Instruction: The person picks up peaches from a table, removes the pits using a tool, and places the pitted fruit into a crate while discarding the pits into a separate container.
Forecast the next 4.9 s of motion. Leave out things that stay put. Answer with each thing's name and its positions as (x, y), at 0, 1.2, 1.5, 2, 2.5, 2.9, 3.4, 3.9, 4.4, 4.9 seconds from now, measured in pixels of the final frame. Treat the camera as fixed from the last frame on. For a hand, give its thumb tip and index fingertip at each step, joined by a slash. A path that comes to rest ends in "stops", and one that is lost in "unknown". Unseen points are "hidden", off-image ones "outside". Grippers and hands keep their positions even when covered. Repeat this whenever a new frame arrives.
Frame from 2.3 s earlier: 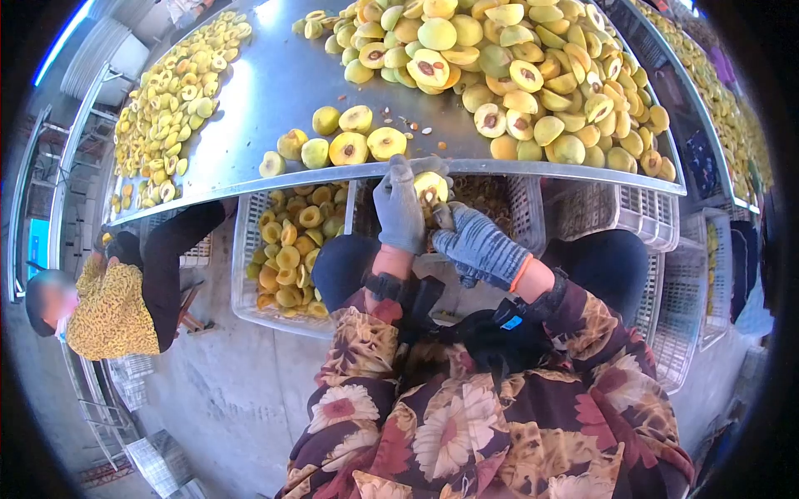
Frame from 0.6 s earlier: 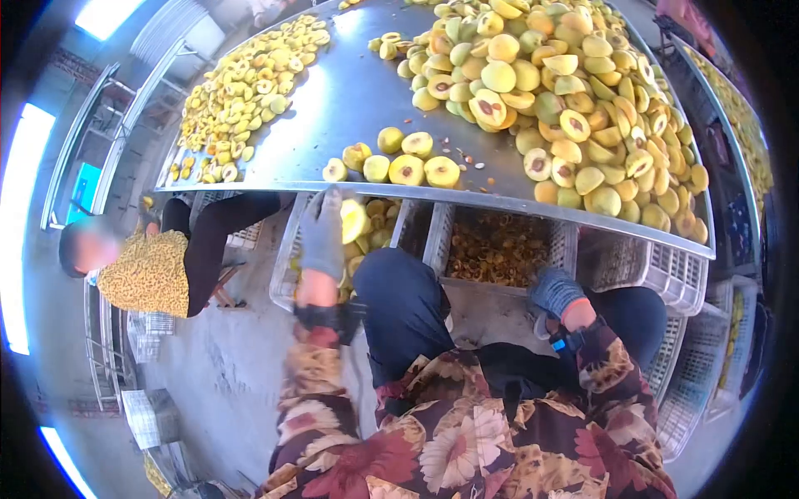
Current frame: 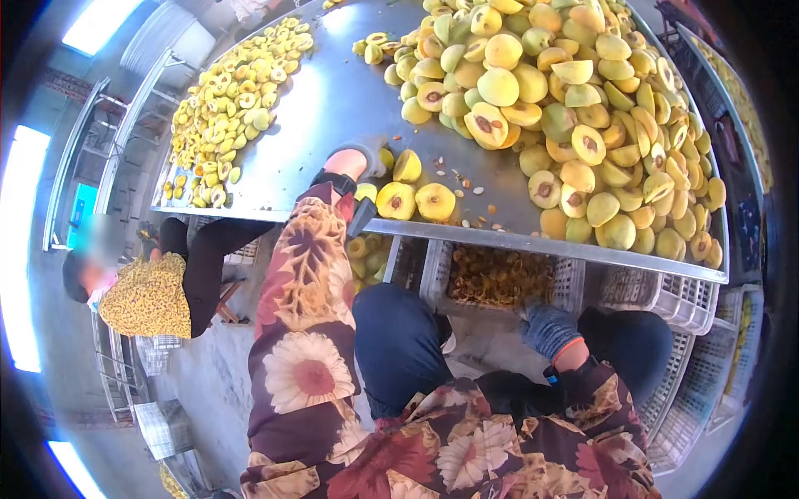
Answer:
metal pitting tool: hidden (512, 289) (565, 280) (553, 305) (501, 309) (490, 305) (481, 321) (471, 340) (483, 321) (509, 307)
yellow peach half: (383, 160) (482, 316) (491, 325) (513, 318) (481, 304) (474, 301) (468, 309) (471, 318) (485, 294) (483, 270)
left hand: (381, 174)/(382, 148) (458, 268)/(510, 267) (472, 269)/(514, 292) (483, 285)/(518, 281) (493, 320)/(497, 277) (483, 289)/(491, 271) (431, 266)/(481, 270) (448, 266)/(490, 287) (466, 241)/(502, 263) (441, 226)/(476, 223)
right hand: (522, 324)/(529, 310) (490, 305)/(516, 268) (553, 294)/(569, 284) (528, 313)/(529, 303) (497, 326)/(511, 289) (485, 327)/(498, 289) (471, 346)/(473, 331) (470, 363)/(469, 367) (493, 346)/(478, 344) (503, 336)/(502, 323)

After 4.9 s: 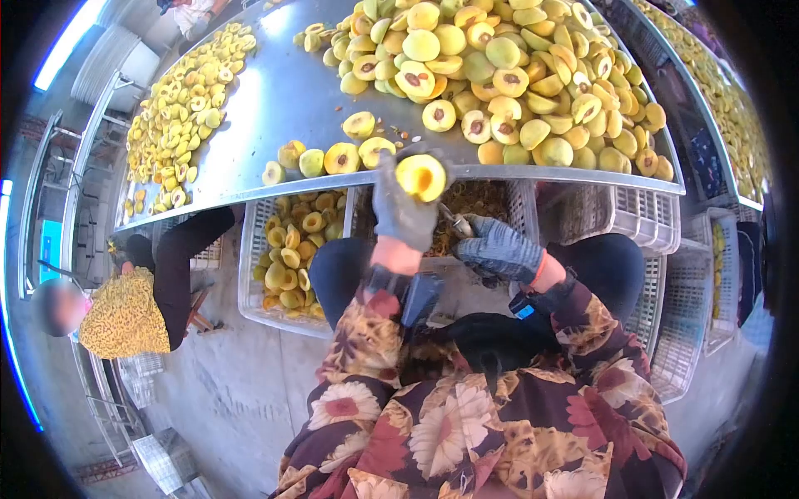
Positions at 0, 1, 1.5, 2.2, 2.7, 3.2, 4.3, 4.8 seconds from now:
metal pitting tool: (458, 223) (506, 189) (489, 197) (443, 222) (442, 236) (444, 239) (459, 235) (502, 222)
yellow peach half: (438, 116) (463, 120) (426, 214) (421, 212) (425, 217) (434, 218) (445, 194) (320, 205)
left hand: (379, 155)/(411, 149) (475, 128)/(455, 121) (400, 196)/(421, 190) (432, 204)/(425, 187) (393, 189)/(432, 196) (412, 188)/(438, 199) (405, 170)/(442, 171) (314, 193)/(305, 182)
right hand: (458, 250)/(456, 242) (505, 205)/(501, 200) (464, 217)/(469, 195) (436, 238)/(449, 224) (436, 253)/(440, 236) (445, 266)/(438, 265) (457, 258)/(456, 257) (502, 240)/(507, 225)

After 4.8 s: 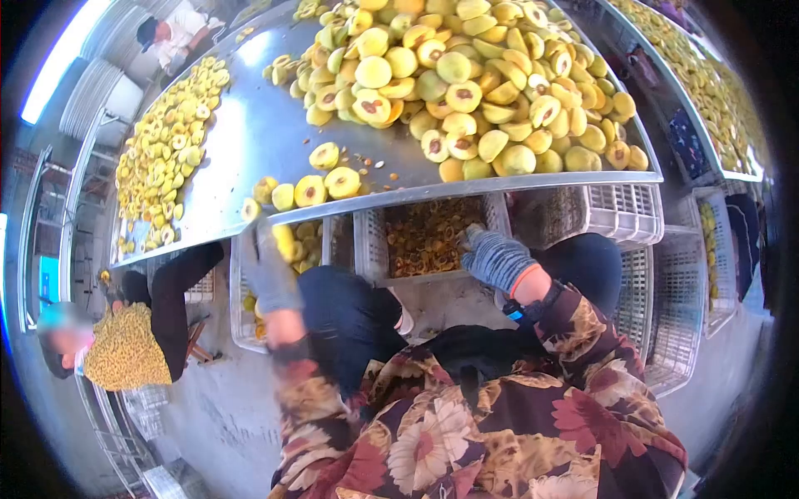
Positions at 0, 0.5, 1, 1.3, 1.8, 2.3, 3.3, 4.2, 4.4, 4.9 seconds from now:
metal pitting tool: (467, 237) (455, 255) (462, 227) (420, 233) (393, 215) (402, 233) (390, 248) (397, 254) stops
yellow peach half: (459, 125) (462, 123) (404, 179) (387, 224) (380, 232) (374, 223) (377, 234) (387, 240) (387, 239) (396, 238)
left hand: (279, 230)/(271, 220) (480, 133)/(437, 102) (380, 160)/(410, 157) (402, 230)/(388, 199) (358, 220)/(380, 208) (389, 226)/(367, 201) (339, 219)/(374, 218) (338, 210)/(390, 222) (341, 214)/(377, 220) (355, 204)/(390, 219)
right hand: (468, 255)/(473, 240) (464, 272)/(468, 262) (454, 252)/(460, 230) (414, 252)/(426, 228) (388, 228)/(390, 205) (395, 248)/(409, 231) (383, 269)/(395, 256) (393, 275)/(401, 276) (398, 285)/(397, 277) (407, 279)/(400, 285)

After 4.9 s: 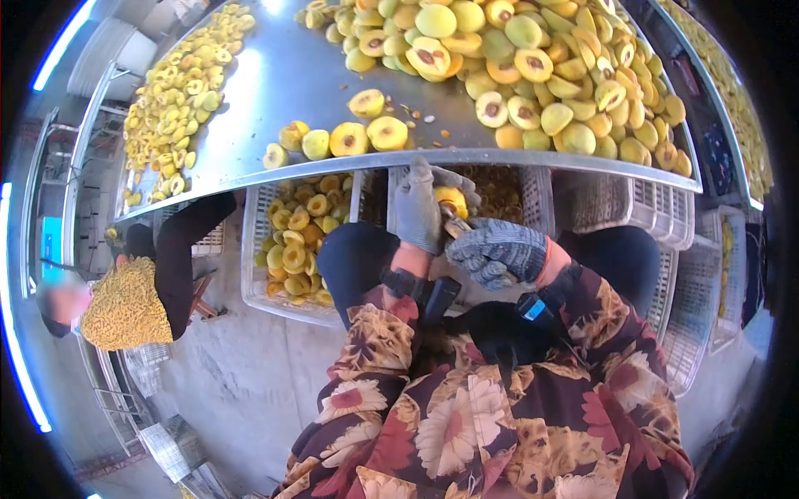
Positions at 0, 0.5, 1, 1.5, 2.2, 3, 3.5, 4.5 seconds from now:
metal pitting tool: (453, 225) (478, 231) (503, 212) (518, 226) (517, 190) (471, 214) (464, 223) (455, 237)
yellow peach half: (449, 202) (454, 181) hidden hidden hidden hidden hidden hidden
yellow peach half: (491, 110) (491, 110) (491, 110) (486, 135) (475, 188) (452, 202) (450, 206) (455, 215)
left hand: (413, 157)/(450, 180) (402, 144)/(446, 150) (328, 162)/(310, 144) (489, 107)/(490, 89) (471, 181)/(473, 162) (461, 199)/(455, 177) (439, 186)/(456, 181) (420, 177)/(463, 191)
right hand: (467, 251)/(456, 256) (485, 261)/(479, 260) (503, 233)/(504, 222) (513, 243)/(513, 230) (504, 196)/(501, 181) (461, 236)/(476, 215) (455, 242)/(470, 217) (477, 282)/(458, 276)

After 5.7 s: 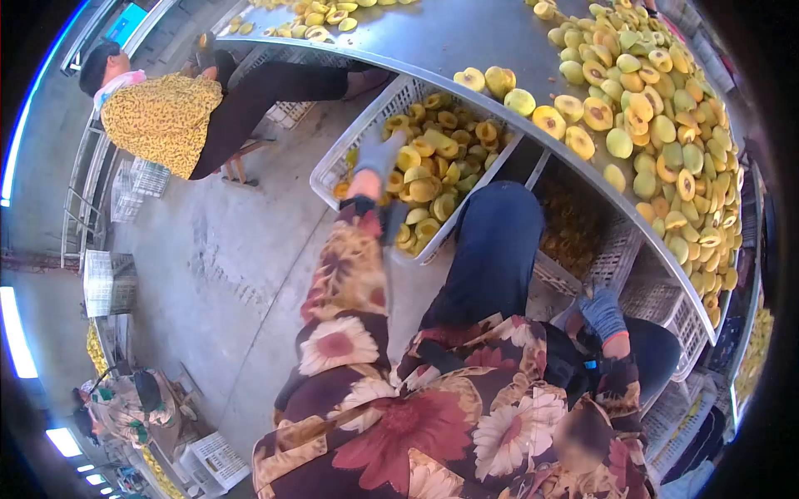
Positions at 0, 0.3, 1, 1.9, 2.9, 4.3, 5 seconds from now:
metal pitting tool: (587, 291) (570, 289) hidden hidden hidden (564, 296) (565, 288)
left hand: (405, 140)/(393, 133) (393, 204)/(364, 185) (409, 165)/(377, 137) (416, 197)/(417, 154) (419, 109)/(406, 102) (363, 211)/(363, 199) (418, 164)/(414, 150)
right hand: (584, 297)/(594, 289) (565, 312)/(574, 303) (552, 304)/(556, 292) (558, 302)/(564, 294) (562, 308)/(566, 298) (558, 304)/(566, 292) (558, 298)/(565, 289)

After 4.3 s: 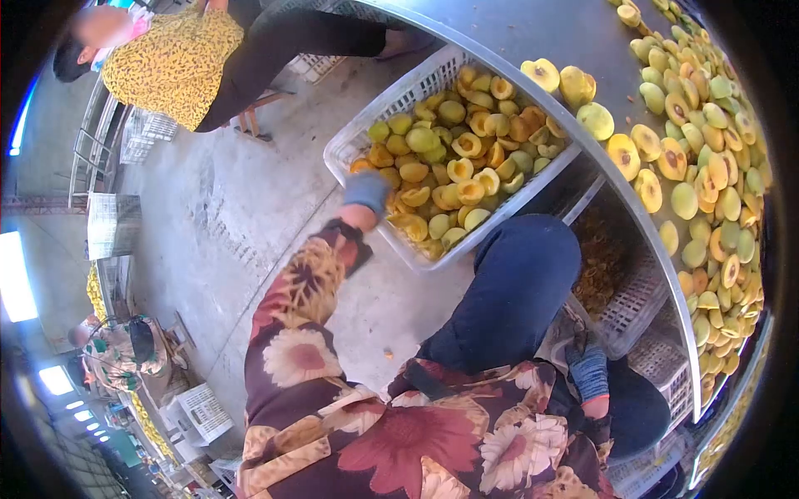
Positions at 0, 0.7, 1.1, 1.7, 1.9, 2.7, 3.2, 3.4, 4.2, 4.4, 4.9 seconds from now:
left hand: (383, 199)/(385, 183) (457, 158)/(455, 138) (445, 253)/(446, 243) (426, 228)/(439, 215) (443, 237)/(454, 220) (500, 165)/(493, 153) (386, 141)/(374, 125) (413, 155)/(408, 149) (357, 197)/(358, 195) (354, 197)/(372, 191) (351, 169)/(378, 175)
right hand: (571, 347)/(582, 335) (573, 341)/(583, 331) (576, 350)/(586, 342) (570, 350)/(581, 341) (569, 351)/(583, 336) (573, 349)/(584, 337) (572, 347)/(583, 332) (571, 345)/(579, 332) (560, 343)/(570, 328) (559, 341)/(570, 326) (552, 337)/(562, 325)

